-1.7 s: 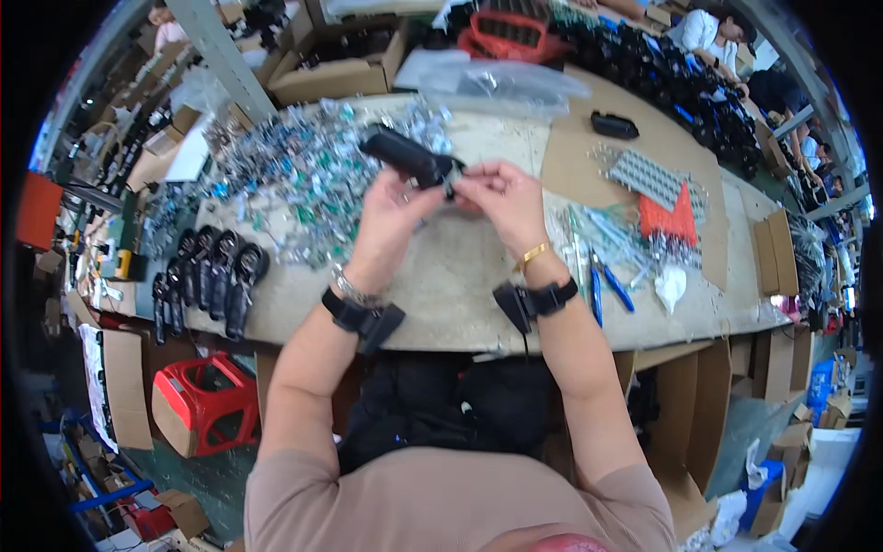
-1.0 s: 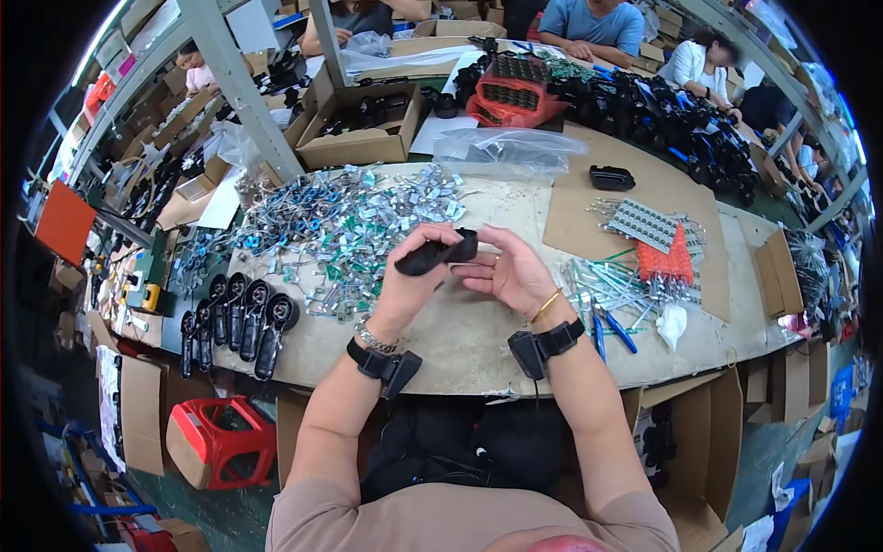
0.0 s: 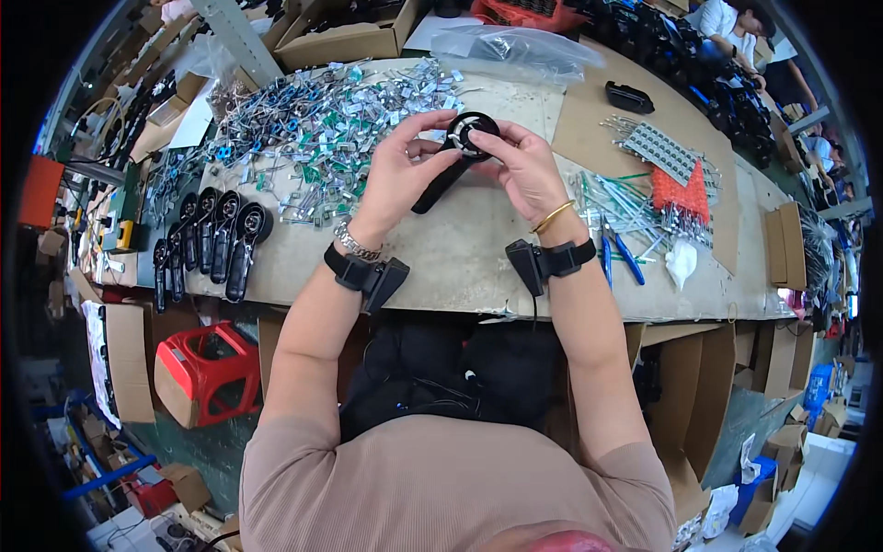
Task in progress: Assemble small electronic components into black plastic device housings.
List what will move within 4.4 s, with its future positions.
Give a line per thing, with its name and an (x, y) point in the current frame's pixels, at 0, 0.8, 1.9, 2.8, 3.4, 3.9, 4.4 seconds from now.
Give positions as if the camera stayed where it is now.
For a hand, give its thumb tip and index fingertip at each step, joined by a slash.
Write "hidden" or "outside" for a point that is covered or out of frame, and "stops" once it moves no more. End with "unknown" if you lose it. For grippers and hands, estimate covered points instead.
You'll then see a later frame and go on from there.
black plastic fan housing: (453, 161) (468, 146) (468, 147) (454, 150) (447, 153) (444, 165) (448, 166)
small round motor with white lead: hidden hidden (328, 108) (366, 134) (406, 118) (422, 128) (435, 135)
left hand: (456, 152)/(453, 115) (430, 129)/(419, 111) (335, 112)/(330, 100) (374, 139)/(378, 123) (401, 128)/(403, 109) (417, 134)/(418, 122) (431, 142)/(433, 123)
right hand: (480, 133)/(476, 123) (501, 124)/(505, 113) (503, 123)/(506, 110) (490, 125)/(493, 103) (480, 122)/(480, 100) (470, 131)/(464, 107) (467, 133)/(467, 113)

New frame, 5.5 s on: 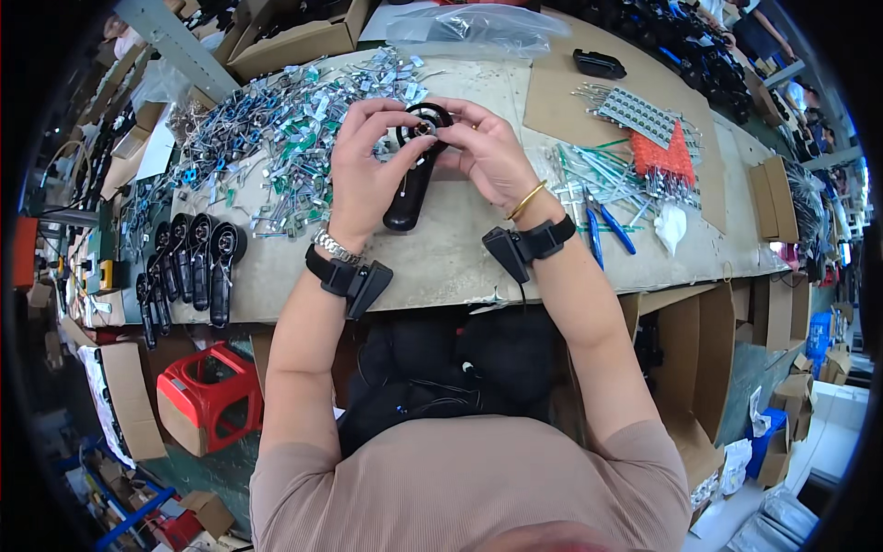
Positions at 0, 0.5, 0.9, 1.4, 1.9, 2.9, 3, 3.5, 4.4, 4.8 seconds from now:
black plastic fan housing: (415, 167) (419, 161) (416, 163) (415, 166) (419, 168) (430, 173) stops
left hand: (425, 142)/(413, 120) (405, 121)/(397, 101) (414, 131)/(406, 98) (420, 139)/(419, 115) (422, 132)/(414, 109) (411, 130)/(412, 126) stops

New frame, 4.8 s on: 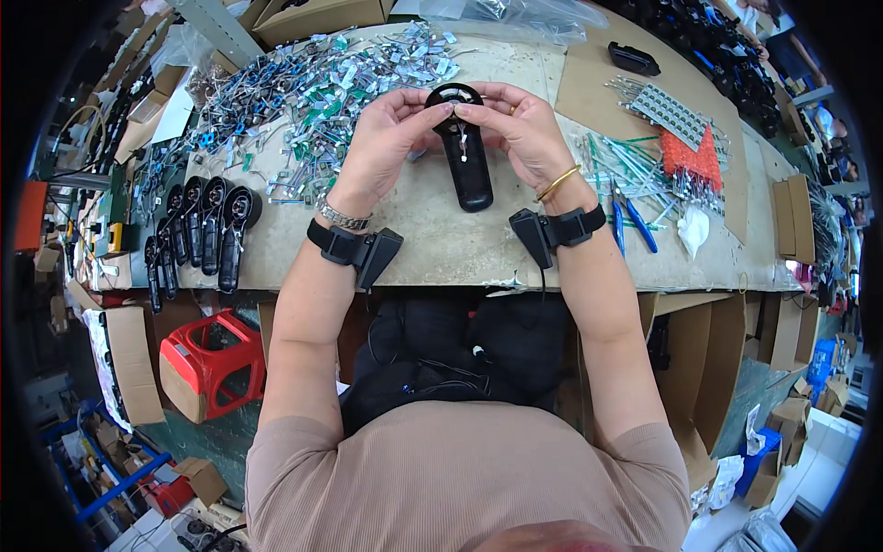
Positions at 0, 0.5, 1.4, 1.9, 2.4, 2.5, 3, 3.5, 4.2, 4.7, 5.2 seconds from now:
black plastic fan housing: (464, 148) (463, 146) (430, 151) (429, 143) (425, 139) (430, 141) (449, 144) (451, 144) (462, 132) (436, 134) (431, 70)
small round motor with white lead: (454, 110) (456, 107) (443, 110) (439, 103) (442, 104) (445, 104) hidden hidden hidden (458, 104) (465, 95)
left hand: (444, 106)/(440, 100) (442, 102)/(443, 93) (416, 84)/(429, 94) (413, 97)/(423, 87) (418, 101)/(419, 88) (421, 103)/(420, 88) (441, 120)/(434, 92) (455, 120)/(444, 93) (463, 111)/(453, 89) (435, 98)/(442, 90) (443, 101)/(452, 87)
right hand: (466, 108)/(464, 90) (482, 92)/(468, 86) (455, 114)/(451, 81) (454, 115)/(449, 92) (456, 117)/(454, 97) (457, 117)/(456, 98) (461, 115)/(466, 102) (472, 113)/(473, 103) (491, 100)/(492, 90) (472, 110)/(467, 90) (471, 108)/(475, 91)

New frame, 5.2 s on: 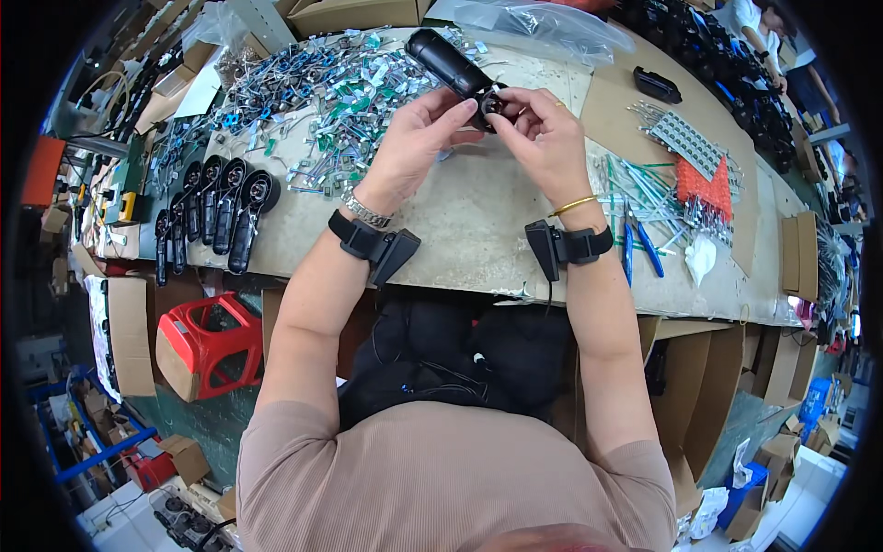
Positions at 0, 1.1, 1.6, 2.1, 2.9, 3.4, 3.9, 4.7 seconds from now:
black plastic fan housing: (461, 77) (476, 88) (475, 87) (475, 84) (451, 80) (475, 149) (472, 127) (472, 314)
small round motor with white lead: (491, 105) (497, 122) (496, 122) (497, 119) (495, 91) (503, 119) hidden hidden
left hand: (470, 108)/(480, 96) (482, 116)/(481, 112) (477, 116)/(474, 112) (482, 116)/(482, 106) (458, 100)/(460, 82) (472, 111)/(493, 112) (484, 113)/(486, 79) (469, 283)/(508, 245)
right hand: (496, 118)/(502, 102) (497, 126)/(512, 117) (494, 134)/(507, 124) (495, 129)/(513, 120) (512, 99)/(512, 85) (518, 101)/(513, 83) (503, 112)/(523, 104) (483, 292)/(501, 289)

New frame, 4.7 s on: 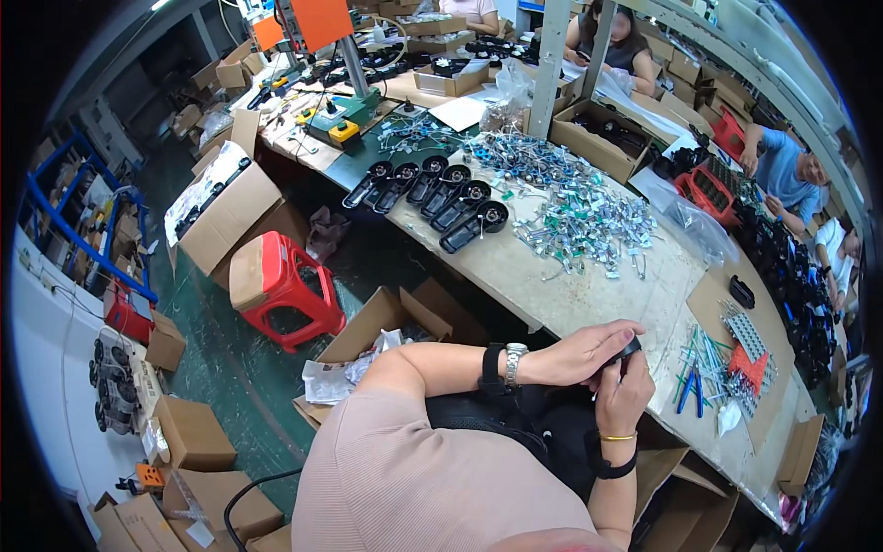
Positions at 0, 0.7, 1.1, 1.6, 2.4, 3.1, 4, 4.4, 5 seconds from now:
black plastic fan housing: (620, 355) (595, 339) (515, 275) (513, 261) (498, 239) (535, 228) stops
small round motor with white lead: hidden (606, 331) (520, 246) (523, 238) (512, 227) (520, 219) stops
small circuit board with wire: hidden hidden hidden hidden hidden hidden (619, 264) (616, 260) (636, 254)
left hand: (628, 335)/(644, 333) (610, 306)/(623, 312) (530, 248)/(529, 243) (521, 242)/(510, 223) (495, 249)/(491, 216) (527, 233)/(527, 206) (614, 267)/(618, 257) (611, 257)/(614, 247) (625, 253)/(628, 250)
right hand: (616, 356)/(623, 362) (618, 358)/(622, 352) (617, 372)/(619, 371) (608, 379)/(610, 379) (597, 386)/(599, 385) (627, 387)/(629, 390) (665, 356)/(667, 359) (641, 290)/(644, 293) (643, 261)/(645, 263)

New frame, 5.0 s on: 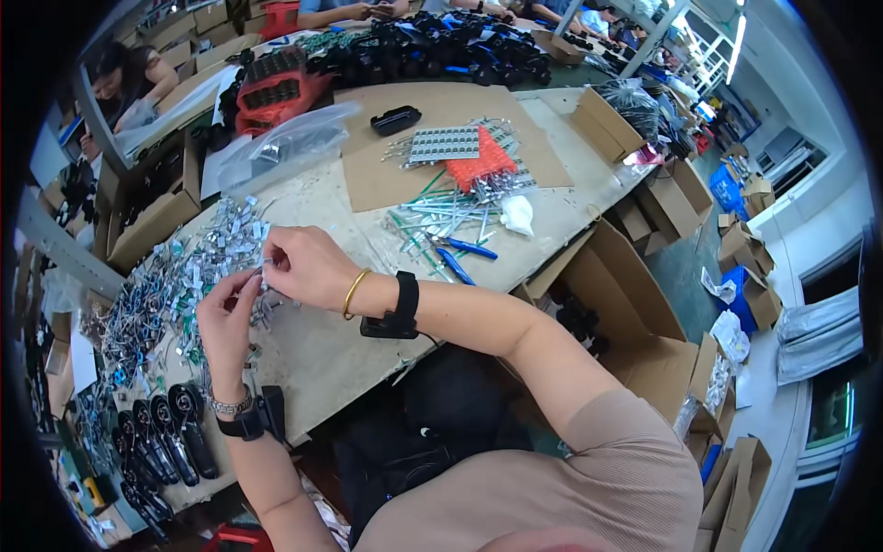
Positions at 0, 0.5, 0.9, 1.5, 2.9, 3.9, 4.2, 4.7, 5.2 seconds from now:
small circuit board with wire: (262, 270) (268, 261) (264, 257) (287, 243) (292, 221) (296, 215) (303, 208) (291, 226) (290, 228)
small round motor with lead: hidden hidden hidden hidden hidden (185, 252) (280, 246) (287, 255) (289, 255)
left hand: (255, 283)/(255, 273) (248, 277)/(251, 267) (239, 276)/(244, 270) (256, 279)/(256, 278) (155, 336)/(148, 328) (180, 271)/(178, 258) (269, 246)/(272, 231) (287, 265)/(280, 245) (289, 265)/(281, 246)
right hand: (273, 268)/(277, 263) (286, 259)/(291, 253) (283, 254)/(283, 245) (290, 238)/(285, 235) (304, 214)/(296, 213) (308, 208)/(298, 208) (316, 202)/(305, 200) (305, 219)/(293, 217) (304, 221)/(292, 219)

